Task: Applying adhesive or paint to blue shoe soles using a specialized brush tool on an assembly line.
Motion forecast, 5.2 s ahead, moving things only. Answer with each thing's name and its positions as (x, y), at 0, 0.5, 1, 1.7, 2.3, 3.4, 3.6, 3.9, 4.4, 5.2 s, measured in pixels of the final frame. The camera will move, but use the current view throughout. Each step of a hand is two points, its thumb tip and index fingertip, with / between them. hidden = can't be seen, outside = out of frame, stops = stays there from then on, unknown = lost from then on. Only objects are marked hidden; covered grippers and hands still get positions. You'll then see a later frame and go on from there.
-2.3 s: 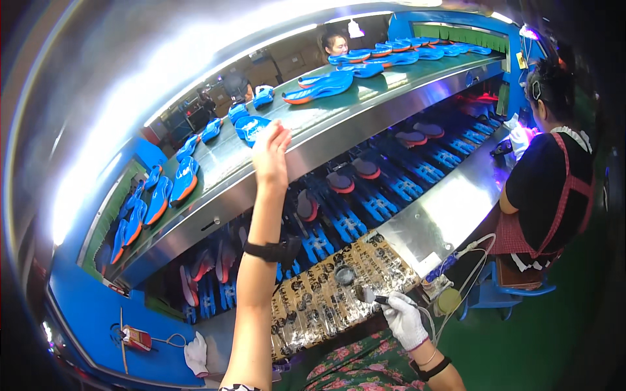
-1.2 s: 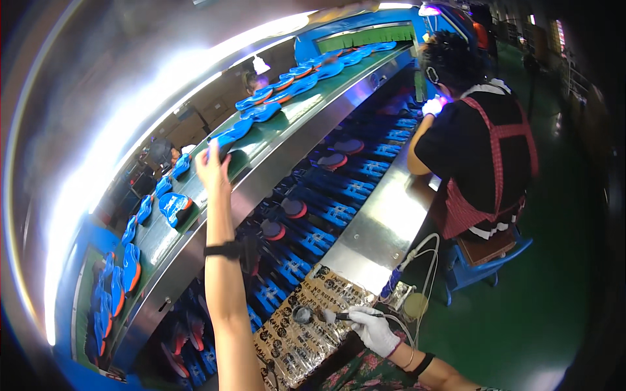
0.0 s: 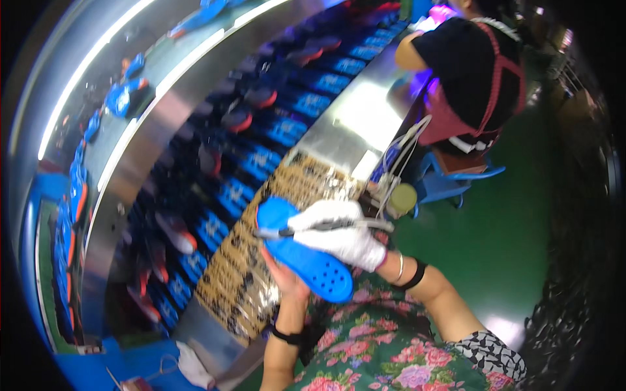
glue brush with feed tube: (289, 232) (279, 214) (271, 255) (281, 270) (289, 277) (302, 278) (301, 291) (298, 291) (310, 256) (289, 249)
blue shoe sole with orange trim: (303, 252) (293, 251) (282, 249) (273, 249) (268, 250) (262, 242) (271, 240) (280, 244) (262, 239) (279, 262)
left hand: (258, 248)/(286, 224) (254, 254)/(278, 226) (247, 260)/(273, 228) (234, 260)/(278, 229) (229, 256)/(281, 235) (218, 241)/(264, 218) (227, 232)/(279, 218) (237, 224)/(293, 220) (244, 230)/(273, 219) (256, 286)/(294, 252)
right hand: (303, 238)/(299, 225) (297, 242)/(284, 232) (297, 263)/(288, 256) (303, 278)/(294, 273) (309, 286)/(305, 280) (319, 289)/(314, 282) (321, 302)/(314, 299) (322, 302)/(311, 301) (325, 251)/(316, 247) (308, 251)/(302, 240)

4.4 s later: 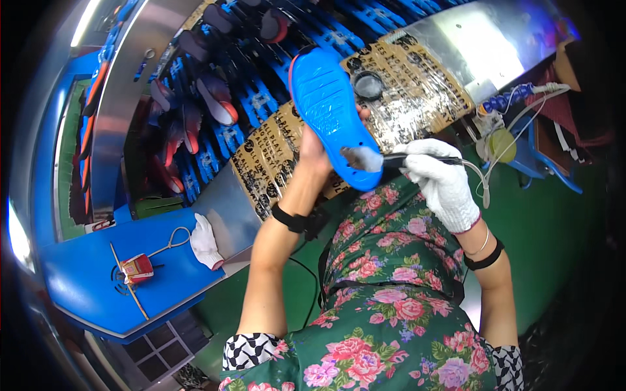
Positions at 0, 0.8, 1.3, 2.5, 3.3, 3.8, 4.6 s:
glue brush with feed tube: (389, 160) (373, 142) (367, 119) (351, 183) (371, 176) (366, 215) (384, 183)
blue shoe sole with orange trim: (334, 117) (346, 154) (353, 147) (315, 116) (324, 102) (342, 100) (359, 94)
left hand: (311, 101)/(353, 98) (307, 175)/(367, 147) (334, 164)/(371, 145) (295, 128)/(362, 101) (293, 116)/(363, 96) (294, 111)/(375, 96) (313, 98)/(377, 100)
right hand: (411, 163)/(401, 152) (399, 155)/(395, 138) (386, 171)/(372, 153) (375, 198)/(370, 188) (386, 206)/(384, 196) (387, 227)/(384, 219) (404, 194)/(404, 181)

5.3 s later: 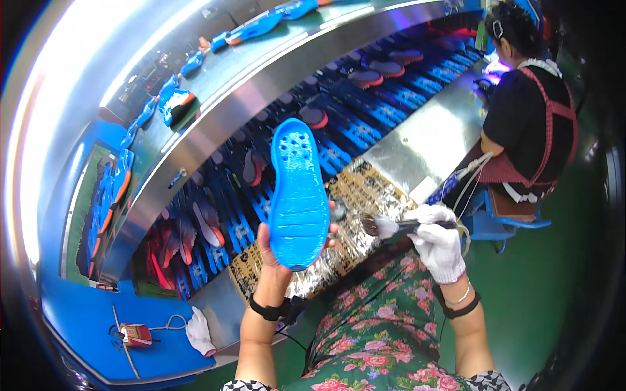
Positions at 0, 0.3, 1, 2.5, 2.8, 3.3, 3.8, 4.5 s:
glue brush with feed tube: (403, 227) (391, 217) (366, 231) (379, 215) (370, 217) (368, 207) (344, 219) (319, 227)
blue shoe sole with orange trim: (297, 195) (217, 73) (220, 58) (217, 63) (217, 63) (217, 63) (217, 63) hidden
blue shoe sole with orange trim: (254, 27) (254, 27) (254, 27) (264, 28) (272, 27) (295, 173) (332, 260) (322, 260)
left hand: (250, 223)/(313, 192) (174, 100)/(243, 61) (235, 64)/(186, 49) (269, 39)/(261, 32) (255, 24)/(252, 30) (292, 208)/(304, 181) (332, 282)/(339, 250) (284, 258)/(314, 231)
right hand: (418, 233)/(420, 223) (407, 222)/(407, 213) (379, 230)/(376, 223) (391, 215)/(388, 209) (383, 214)/(381, 208) (380, 204)/(378, 197) (360, 217)/(356, 207) (336, 249)/(330, 236)

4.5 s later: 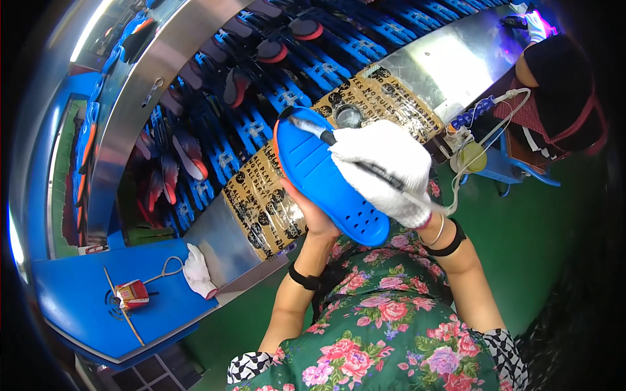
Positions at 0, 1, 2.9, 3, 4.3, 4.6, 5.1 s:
glue brush with feed tube: (328, 138) (315, 202) (341, 213) (339, 214) (349, 186) (347, 175) (342, 144)
blue shoe sole with orange trim: (326, 181) (302, 172) (292, 161) (295, 162) (308, 204) (319, 189) (331, 184)
left hand: (279, 180)/(315, 145) (273, 187)/(307, 162) (243, 163)/(303, 136) (246, 159)/(308, 137) (265, 206)/(311, 191) (290, 214)/(330, 179) (293, 200)/(346, 174)
right hand: (349, 167)/(344, 150) (338, 220)/(330, 210) (356, 230)/(354, 223) (354, 235)/(351, 228) (365, 183)/(359, 177) (368, 181)/(362, 165) (363, 181)/(356, 166)

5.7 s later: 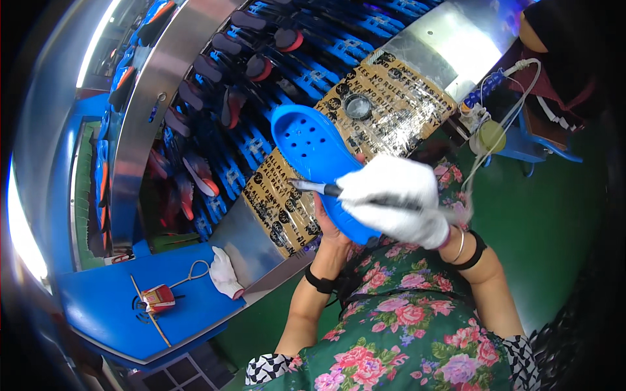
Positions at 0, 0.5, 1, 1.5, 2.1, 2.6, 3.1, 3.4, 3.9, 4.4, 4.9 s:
glue brush with feed tube: (331, 190) (342, 169) (341, 219) (350, 203) (356, 234) (361, 208) (367, 201) (376, 90) (451, 133) (413, 135) (392, 126)
blue shoe sole with orange trim: (323, 171) (305, 157) (300, 153) (302, 147) (317, 140) (345, 140) (338, 137) (355, 150) (287, 127) outside outside
left hand: (307, 190)/(349, 157) (285, 173)/(330, 136) (275, 170)/(333, 135) (278, 162)/(332, 131) (282, 157)/(343, 130) (293, 155)/(354, 132) (296, 145)/(348, 135) (317, 154)/(370, 148) (239, 194)/(305, 111) (158, 0)/outside unknown
right hand: (356, 207)/(351, 193) (361, 197)/(357, 180) (363, 236)/(354, 225) (369, 228)/(361, 221) (375, 243)/(373, 238) (383, 227)/(376, 220) (383, 204)/(381, 194) (396, 116)/(390, 103) (469, 145)/(465, 130) (428, 138)/(427, 128) (410, 132)/(407, 119)

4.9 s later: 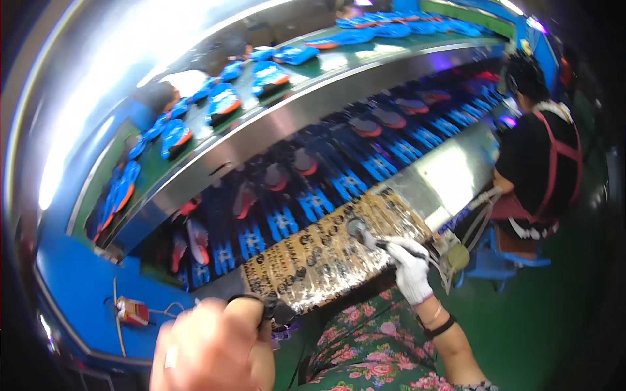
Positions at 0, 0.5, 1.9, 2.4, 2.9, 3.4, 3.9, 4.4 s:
glue brush with feed tube: (379, 243) (384, 239) (376, 237) (379, 233) (382, 232) (400, 237) (370, 228) (373, 220)
left hand: outside outside (402, 390)/(433, 388) unknown
right hand: (392, 249)/(391, 240) (392, 245)/(394, 237) (387, 243)/(386, 235) (390, 238)/(389, 230) (390, 237)/(389, 230) (382, 230)/(382, 220) (371, 249)/(368, 237) (354, 267)/(361, 244)

